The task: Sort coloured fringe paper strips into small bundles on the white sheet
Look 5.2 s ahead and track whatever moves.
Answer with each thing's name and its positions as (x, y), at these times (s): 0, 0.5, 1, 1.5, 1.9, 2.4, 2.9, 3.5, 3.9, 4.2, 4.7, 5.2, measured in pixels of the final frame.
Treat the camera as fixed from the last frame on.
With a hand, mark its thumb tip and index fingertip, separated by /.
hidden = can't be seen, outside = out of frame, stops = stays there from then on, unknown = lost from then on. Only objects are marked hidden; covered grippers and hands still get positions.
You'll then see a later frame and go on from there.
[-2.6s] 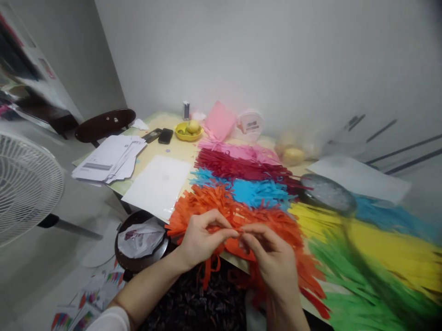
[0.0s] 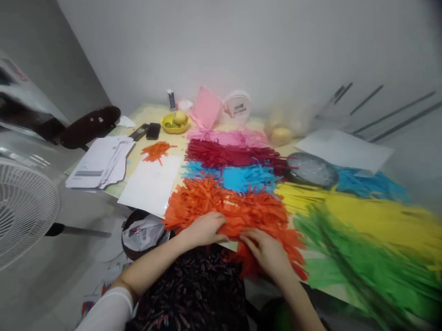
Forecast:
orange fringe paper strip: (233, 230) (233, 228) (224, 218) (226, 213) (197, 184) (201, 206) (197, 195) (179, 159) (226, 198) (236, 187) (246, 191) (242, 196)
left hand: (229, 239)/(228, 227) (221, 226)/(225, 224) (213, 211)/(216, 210) (211, 198)/(213, 198) (173, 150)/(170, 151) (180, 215)/(195, 191) (171, 179)/(179, 174) (185, 167)/(191, 165) (205, 195)/(216, 192) (208, 183)/(213, 182) (217, 183)/(226, 179) (216, 206)/(235, 186)
right hand: (241, 235)/(237, 236) (242, 229)/(241, 235) (226, 234)/(220, 226) (226, 235)/(220, 223) (237, 232)/(236, 218) (258, 227)/(264, 215) (263, 229)/(262, 223) (249, 227)/(259, 209) (241, 208)/(228, 190) (264, 194)/(249, 186) (271, 199)/(259, 187) (282, 205)/(265, 209)

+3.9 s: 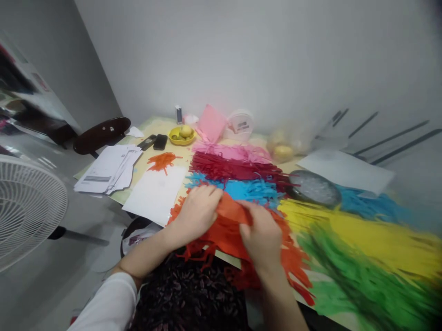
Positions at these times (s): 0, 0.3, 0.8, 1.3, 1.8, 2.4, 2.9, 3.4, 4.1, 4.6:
orange fringe paper strip: (231, 211) (241, 200) (251, 205) (247, 209) (252, 219) (249, 223) (248, 211) (245, 211) stops
left hand: (210, 206)/(222, 204) (214, 195)/(219, 194) (223, 195)/(231, 192) (222, 217)/(240, 199) (230, 213)/(222, 212) (240, 225)/(231, 224) (231, 205)/(239, 204) (229, 202)/(221, 208) (232, 206)/(231, 205) (226, 206)/(226, 211)
right hand: (245, 221)/(233, 203) (268, 209)/(254, 200) (275, 214)/(264, 202) (286, 220)/(269, 223) (271, 232)/(262, 203) (257, 223)/(263, 233) (272, 221)/(267, 217) (274, 224)/(266, 228) (266, 220)/(265, 220) (267, 221)/(265, 222)

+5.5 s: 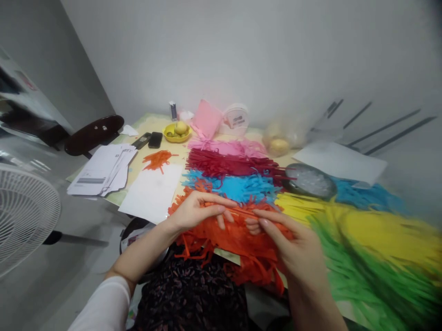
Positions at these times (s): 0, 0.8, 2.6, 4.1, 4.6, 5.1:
orange fringe paper strip: (240, 211) (235, 223) (213, 176) (228, 204) stops
left hand: (229, 208)/(235, 210) (228, 219)/(228, 222) (215, 174)/(218, 177) (226, 202)/(227, 207) (233, 208)/(227, 209) (225, 208)/(221, 205)
right hand: (257, 218)/(252, 214) (251, 240)/(238, 223) unknown

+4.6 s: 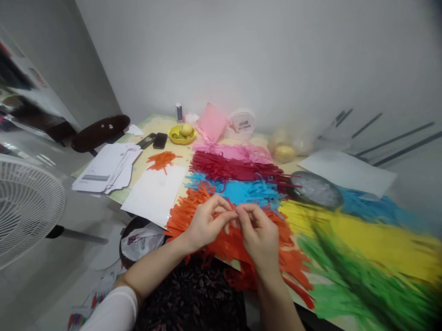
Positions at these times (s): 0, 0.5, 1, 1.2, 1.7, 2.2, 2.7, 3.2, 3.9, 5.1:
orange fringe paper strip: (235, 211) (231, 210) (221, 206) (211, 203) (135, 177) (141, 182) stops
blue fringe paper strip: hidden hidden hidden hidden hidden (239, 190) (239, 190) (239, 190) (239, 190) (175, 134)
left hand: (237, 212)/(231, 213) (230, 211)/(225, 208) (221, 209)/(221, 207) (211, 207)/(212, 203) (147, 181)/(151, 181) (227, 204)/(233, 203) (227, 199)/(228, 200) (237, 204)/(229, 198) (234, 195)/(231, 190) (163, 131)/(165, 129)
right hand: (237, 208)/(233, 214) (235, 209)/(233, 210) (231, 202)/(234, 215) (224, 199)/(226, 208) (239, 205)/(238, 204) (247, 205)/(241, 204) (245, 203)/(243, 198) (244, 199)/(248, 201) (242, 197)/(244, 192) (264, 182)/(263, 184)

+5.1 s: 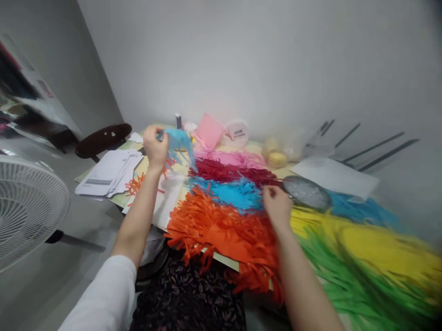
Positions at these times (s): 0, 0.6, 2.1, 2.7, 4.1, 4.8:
blue fringe paper strip: (177, 142) (227, 199) (243, 211) (242, 214) stops
left hand: (165, 139)/(168, 137) (208, 199)/(218, 194) (235, 215)/(222, 213) (232, 217)/(223, 215) (227, 212)/(221, 211) (229, 211)/(226, 217)
right hand: (259, 185)/(258, 188) (247, 206)/(238, 198) (274, 222)/(261, 222) (247, 220)/(258, 230) (252, 220)/(254, 220) (256, 221)/(252, 223)

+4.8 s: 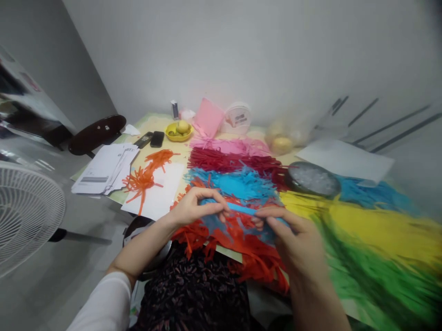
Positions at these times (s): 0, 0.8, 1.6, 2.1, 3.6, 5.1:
blue fringe paper strip: (242, 210) (241, 207) (237, 225) (230, 222) (218, 192) (222, 208)
left hand: (230, 208)/(227, 213) (230, 205)/(235, 206) (234, 227)/(231, 230) (219, 211)/(225, 213) (232, 184)/(231, 184) (228, 207)/(228, 210)
right hand: (260, 216)/(255, 217) (255, 212)/(252, 207) (252, 232)/(241, 235) (234, 224)/(226, 229) (303, 163)/(304, 164) (231, 208)/(231, 207)

